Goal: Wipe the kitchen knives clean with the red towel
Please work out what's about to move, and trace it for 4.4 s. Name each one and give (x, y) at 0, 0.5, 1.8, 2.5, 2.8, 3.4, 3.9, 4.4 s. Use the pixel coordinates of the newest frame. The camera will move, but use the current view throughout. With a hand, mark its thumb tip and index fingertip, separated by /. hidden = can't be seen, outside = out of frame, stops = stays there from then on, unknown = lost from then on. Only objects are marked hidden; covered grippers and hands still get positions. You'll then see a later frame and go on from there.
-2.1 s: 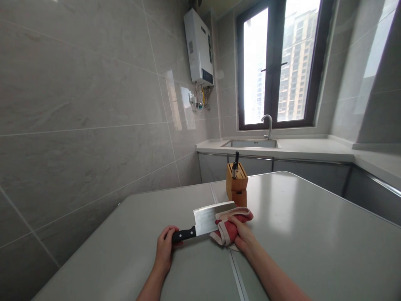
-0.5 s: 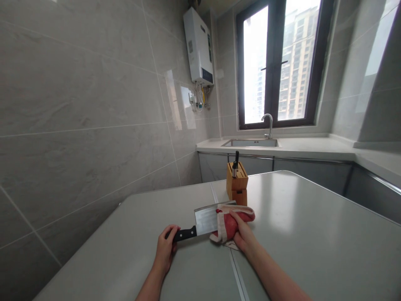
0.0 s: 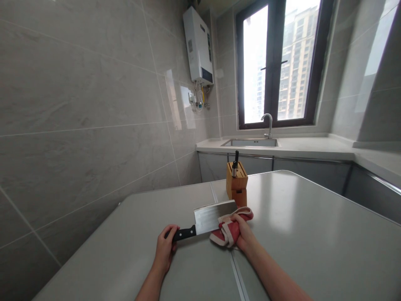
left hand: (178, 226)/(178, 228) (178, 227)/(179, 228) (178, 227)/(178, 227) (178, 226)/(178, 228) (178, 227)/(178, 228) (178, 227)/(178, 228) (183, 230)/(185, 234) (194, 243)/(192, 246)
right hand: (230, 218)/(232, 217) (230, 211)/(229, 211) (229, 213)/(231, 213) (229, 213)/(230, 214) (229, 216)/(233, 217) (230, 211)/(229, 211) stops

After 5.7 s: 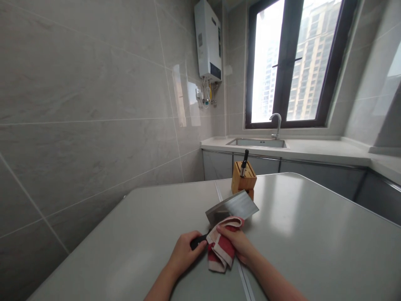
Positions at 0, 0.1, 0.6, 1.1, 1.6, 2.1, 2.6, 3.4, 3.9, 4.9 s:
steel cleaver with black handle: (224, 212) (225, 213) (220, 209) (218, 209) (218, 210) (217, 219) (215, 218) (217, 222) (216, 218) (214, 218)
red towel with white trim: (224, 243) (223, 245) (220, 242) (219, 240) (225, 231) (238, 222) (234, 221) (238, 219) (233, 226) (231, 221)

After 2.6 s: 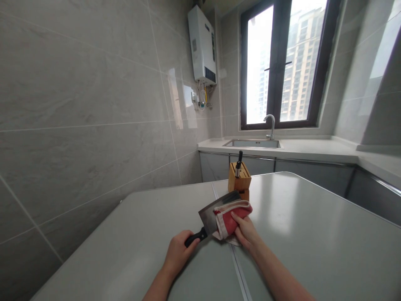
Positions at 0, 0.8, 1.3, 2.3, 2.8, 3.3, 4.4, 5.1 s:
steel cleaver with black handle: (212, 219) (214, 222) (212, 219) (211, 219) (208, 217) (208, 216) (229, 208) (228, 209)
red towel with white trim: (230, 221) (234, 219) (228, 226) (227, 221) (226, 218) (226, 216) (218, 232) (218, 234)
left hand: (198, 238)/(196, 241) (201, 243)/(199, 244) (200, 240)/(198, 244) (200, 240)/(198, 242) (197, 237)/(195, 240) (198, 238)/(195, 241) (203, 243)/(201, 247) (206, 246)/(204, 251)

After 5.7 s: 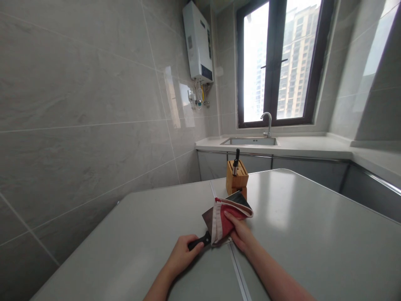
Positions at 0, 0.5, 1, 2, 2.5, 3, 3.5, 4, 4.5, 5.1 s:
steel cleaver with black handle: (210, 219) (216, 222) (216, 222) (210, 216) (214, 218) (214, 218) (214, 219) (213, 218) (209, 209) (216, 204)
red towel with white trim: (226, 219) (238, 216) (237, 217) (226, 222) (239, 214) (240, 213) (239, 213) (236, 214) (223, 222) (212, 233)
left hand: (203, 243)/(200, 250) (203, 244)/(201, 251) (203, 243)/(201, 250) (201, 239)/(200, 247) (201, 239)/(200, 247) (200, 239)/(200, 247) (201, 242)/(200, 249) (201, 240)/(199, 249) (199, 237)/(198, 246) (205, 241)/(210, 235)
right hand: (226, 213)/(225, 208) (241, 202)/(235, 201) (237, 205)/(234, 203) (228, 212)/(226, 208) (243, 203)/(239, 201) (247, 204)/(239, 200) (245, 203)/(238, 198) (248, 203)/(235, 199) (226, 214)/(222, 212) (212, 234)/(209, 224)

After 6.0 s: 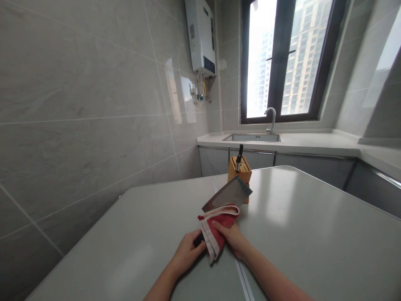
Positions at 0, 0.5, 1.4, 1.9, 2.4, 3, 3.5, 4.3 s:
steel cleaver with black handle: (221, 200) (210, 198) (221, 201) (221, 202) (218, 201) (215, 200) (222, 201) (220, 202)
left hand: (210, 241)/(213, 235) (204, 235)/(204, 237) (210, 241)/(211, 243) (211, 241)/(214, 242) (209, 237)/(214, 232) (207, 237)/(209, 238) (209, 241)/(211, 240) (209, 240)/(208, 244)

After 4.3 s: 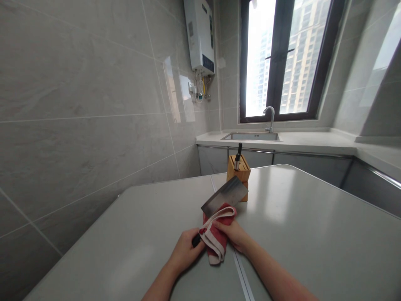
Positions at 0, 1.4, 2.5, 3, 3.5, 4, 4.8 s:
steel cleaver with black handle: (219, 201) (219, 200) (228, 217) (229, 218) (231, 217) (229, 212) (226, 209)
left hand: (208, 238)/(207, 242) (206, 237)/(202, 244) (205, 240)/(204, 240) (207, 238)/(205, 239) (195, 223)/(199, 240) (200, 226)/(202, 241) (194, 222)/(197, 237)
right hand: (215, 222)/(214, 217) (214, 224)/(214, 215) (217, 236)/(214, 227) (218, 233)/(217, 225) (221, 228)/(219, 222) (219, 224)/(216, 219) (217, 224)/(213, 217)

